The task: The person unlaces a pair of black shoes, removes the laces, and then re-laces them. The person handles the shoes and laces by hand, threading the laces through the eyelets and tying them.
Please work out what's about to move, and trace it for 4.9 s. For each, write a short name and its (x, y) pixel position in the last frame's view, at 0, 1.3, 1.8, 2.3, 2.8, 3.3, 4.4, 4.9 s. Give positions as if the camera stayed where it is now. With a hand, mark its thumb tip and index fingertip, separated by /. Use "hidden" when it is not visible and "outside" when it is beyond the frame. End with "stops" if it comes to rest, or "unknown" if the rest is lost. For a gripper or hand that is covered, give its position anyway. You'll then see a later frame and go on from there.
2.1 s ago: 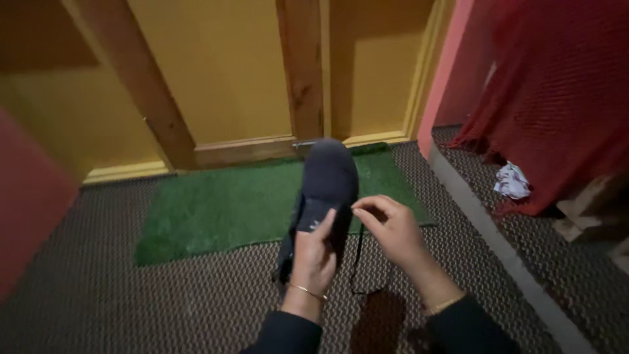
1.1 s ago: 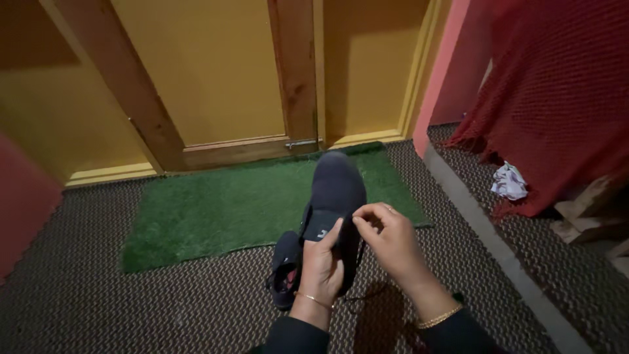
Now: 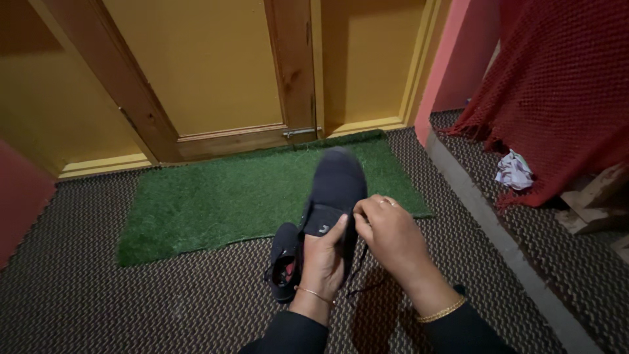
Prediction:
left hand: (343, 217)/(338, 201) (362, 228)/(356, 210) (351, 220)/(340, 201) (353, 221)/(344, 203) (360, 228)/(357, 217) (357, 223)/(352, 211) (342, 219)/(338, 203) (342, 220)/(339, 203)
right hand: (356, 218)/(360, 210) (372, 214)/(376, 212) (364, 216)/(362, 209) (364, 215)/(360, 211) (371, 215)/(362, 219) (368, 216)/(363, 212) (359, 220)/(358, 209) (359, 220)/(357, 209)

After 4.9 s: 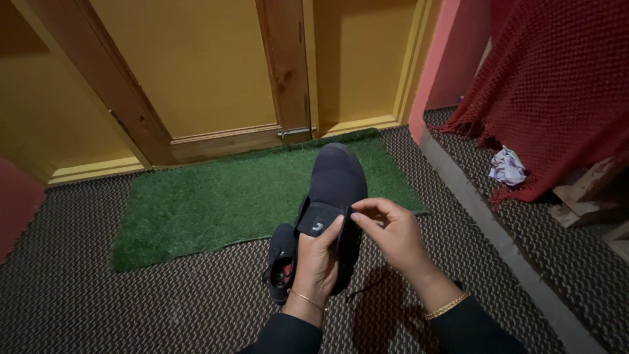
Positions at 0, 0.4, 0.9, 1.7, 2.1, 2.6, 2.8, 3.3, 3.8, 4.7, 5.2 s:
black canvas shoe: (331, 210) (332, 211) (332, 210) (328, 208) (331, 203) (330, 205) (326, 202) (327, 205) (326, 205) (347, 221) (340, 212)
black shoelace: (356, 264) (355, 264) (355, 261) (361, 258) (368, 261) (370, 248) (367, 253) (356, 268) (366, 263) (377, 239) (362, 215)
left hand: (339, 219)/(335, 202) (338, 218)/(336, 203) (339, 217)/(336, 201) (354, 222)/(349, 215) (361, 229)/(360, 216) (362, 225)/(357, 210) (356, 221)/(349, 206) (359, 223)/(353, 212) (359, 225)/(351, 218) (350, 215)/(340, 231) (355, 217)/(352, 213)
right hand: (356, 218)/(354, 208) (355, 218)/(355, 210) (356, 216)/(356, 209) (363, 215)/(362, 212) (369, 216)/(362, 221) (372, 207)/(364, 212) (369, 213)/(360, 212) (368, 214)/(365, 210) (370, 215)/(359, 216) (376, 210)/(389, 201) (368, 215)/(381, 211)

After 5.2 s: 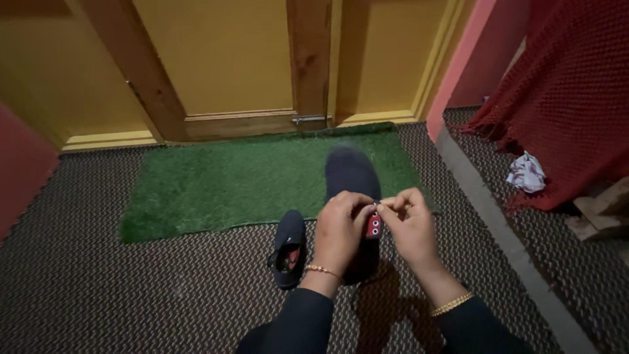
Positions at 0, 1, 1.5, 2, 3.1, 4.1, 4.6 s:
black canvas shoe: (356, 202) (374, 230) (377, 228) (383, 220) (349, 197) (356, 207) (352, 206)
black shoelace: (377, 206) (377, 207) (380, 207) (383, 202) (353, 207) (370, 261) (372, 264)
left hand: (372, 207)/(369, 204) (366, 205)/(361, 204) (365, 203)/(359, 195) (385, 233)/(382, 251) (322, 199)/(344, 191) (346, 210)/(361, 204) (351, 207)/(363, 196)
right hand: (383, 207)/(396, 204) (387, 203)/(398, 198) (393, 200)/(405, 197) (407, 193)/(420, 190) (361, 223)/(358, 205) (370, 203)/(366, 196) (367, 201)/(367, 197)

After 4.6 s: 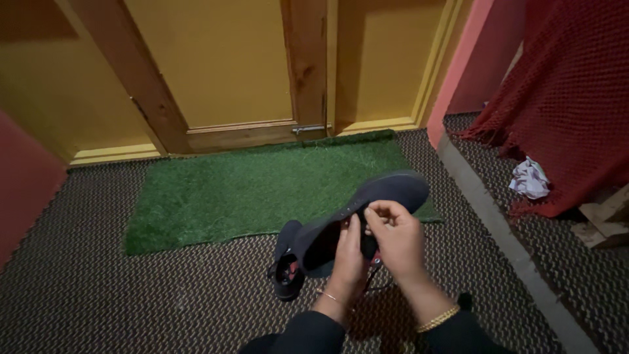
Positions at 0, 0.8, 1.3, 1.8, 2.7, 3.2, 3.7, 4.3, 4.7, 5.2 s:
black canvas shoe: (354, 216) (354, 218) (355, 220) (348, 223) (343, 228) (342, 226) (351, 222) (350, 222) (339, 228) (335, 233)
left hand: (353, 218)/(365, 206) (349, 221)/(376, 213) (353, 219)/(373, 221) (357, 221)/(379, 233) (356, 222)/(377, 231) (359, 221)/(376, 230) (362, 221)/(380, 239) (358, 216)/(377, 231) (364, 221)/(368, 258) (362, 221)/(368, 254)
right hand: (368, 212)/(368, 207) (372, 211)/(372, 207) (374, 212)/(374, 208) (376, 213)/(378, 206) (378, 214)/(373, 208) (380, 213)/(374, 211) (381, 215)/(389, 206) (370, 219)/(368, 208) (372, 220)/(374, 214) (366, 222)/(372, 216)

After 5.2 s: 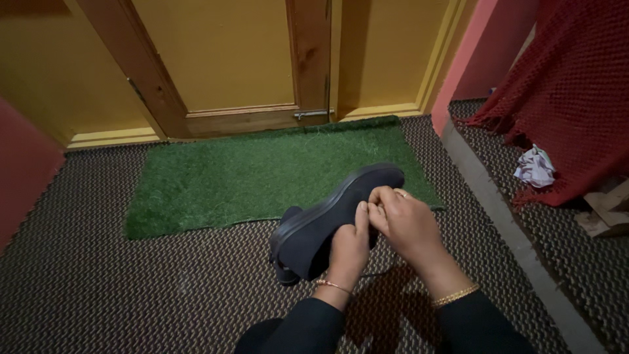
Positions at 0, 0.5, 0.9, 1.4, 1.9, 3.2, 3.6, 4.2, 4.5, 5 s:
black canvas shoe: (336, 218) (351, 216) (361, 220) (318, 208) (306, 204) (332, 207) (319, 204) (276, 201) (266, 205) (269, 203)
black shoelace: (374, 271) (378, 234) (386, 245) (424, 182) (337, 198) (394, 238) (405, 178) (407, 181) (401, 183) (409, 175)
left hand: (364, 207)/(369, 240) (354, 198)/(354, 218) (371, 217)/(377, 210) (323, 204)/(329, 198) (306, 196)/(306, 196) (336, 205)/(335, 198) (321, 202)/(321, 197) (275, 199)/(276, 193) (266, 202)/(265, 194) (269, 203)/(269, 195)
right hand: (369, 207)/(375, 202) (417, 177)/(414, 177) (417, 177)/(416, 177) (548, 170)/(553, 170) (477, 178)/(495, 164) (373, 203)/(372, 211) (446, 163)/(454, 184) (501, 169)/(498, 189) (493, 174)/(489, 191) (516, 160)/(508, 175)

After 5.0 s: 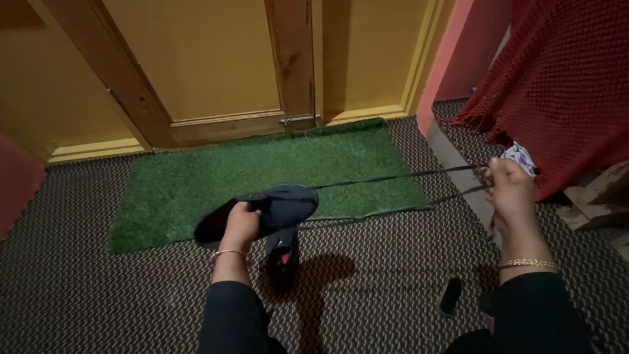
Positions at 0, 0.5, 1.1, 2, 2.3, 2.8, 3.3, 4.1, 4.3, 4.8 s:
black canvas shoe: (258, 211) (250, 212) (255, 214) (264, 183) (279, 176) (335, 194) (334, 190) stops
black shoelace: (393, 178) (397, 177) (398, 180) (369, 203) (309, 206) (352, 241) (358, 230) (351, 232) (346, 232) (352, 217)
left hand: (258, 211)/(258, 203) (249, 210)/(250, 200) (254, 210)/(254, 206) (247, 183)/(256, 169) (268, 181)/(272, 167) (326, 200)/(330, 188) (325, 194)/(325, 182) (332, 197)/(326, 182) (330, 197)/(324, 183) (339, 198)/(333, 186)
right hand: (494, 159)/(487, 173) (522, 157)/(511, 168) (518, 163)/(519, 172) (474, 208)/(484, 225) (427, 189)/(429, 188) (342, 199)/(347, 198) (360, 219)/(358, 225) (351, 205)/(355, 191) (350, 204)/(352, 194) (362, 198)/(360, 200)

